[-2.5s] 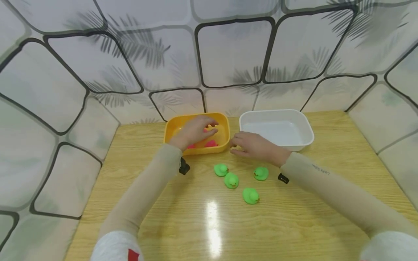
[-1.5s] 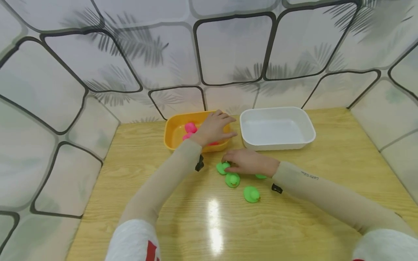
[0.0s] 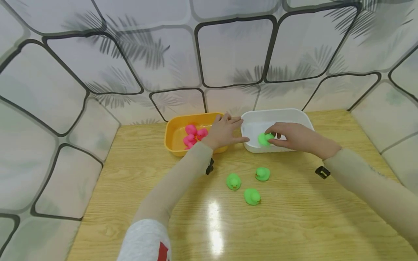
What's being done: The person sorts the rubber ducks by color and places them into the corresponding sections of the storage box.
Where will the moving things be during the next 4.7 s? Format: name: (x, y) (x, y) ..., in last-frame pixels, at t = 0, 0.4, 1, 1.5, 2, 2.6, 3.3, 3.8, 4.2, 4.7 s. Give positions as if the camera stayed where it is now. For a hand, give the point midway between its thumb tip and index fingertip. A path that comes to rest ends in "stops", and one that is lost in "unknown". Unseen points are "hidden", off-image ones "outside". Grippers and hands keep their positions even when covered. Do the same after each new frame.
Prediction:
green rubber duck: (265, 140) (263, 123) (260, 126) (278, 133) stops
right hand: (268, 140) (265, 123) (262, 122) (266, 129) (265, 145) (251, 165) (233, 184) (234, 184) (237, 184) (242, 177)

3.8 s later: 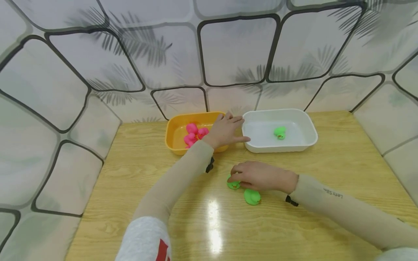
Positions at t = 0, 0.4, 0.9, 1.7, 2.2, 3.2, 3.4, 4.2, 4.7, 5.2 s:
green rubber duck: (234, 183) (237, 182) (241, 177) (264, 149) (272, 121) (258, 125) stops
right hand: (235, 184) (238, 184) (242, 177) (266, 149) (273, 120) (275, 138) (272, 146) (261, 173) (261, 176) (264, 174)

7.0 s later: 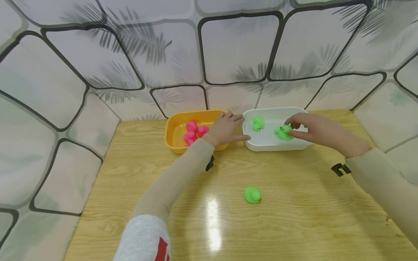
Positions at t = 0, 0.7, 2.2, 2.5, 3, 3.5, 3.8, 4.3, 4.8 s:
green rubber duck: (284, 133) (260, 136) stops
green rubber duck: (252, 195) (252, 195) (252, 195) (252, 195) (252, 196) (255, 193) (262, 179) (273, 149) (274, 131)
right hand: (287, 132) (279, 124) (261, 181) (255, 192) (253, 197) (258, 194) (266, 180) (277, 151) (276, 132)

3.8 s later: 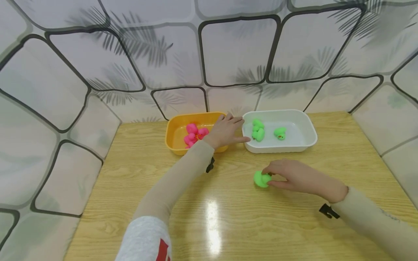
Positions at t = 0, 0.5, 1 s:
green rubber duck: (262, 179) (272, 150) (273, 132)
right hand: (265, 180) (276, 151) (275, 132)

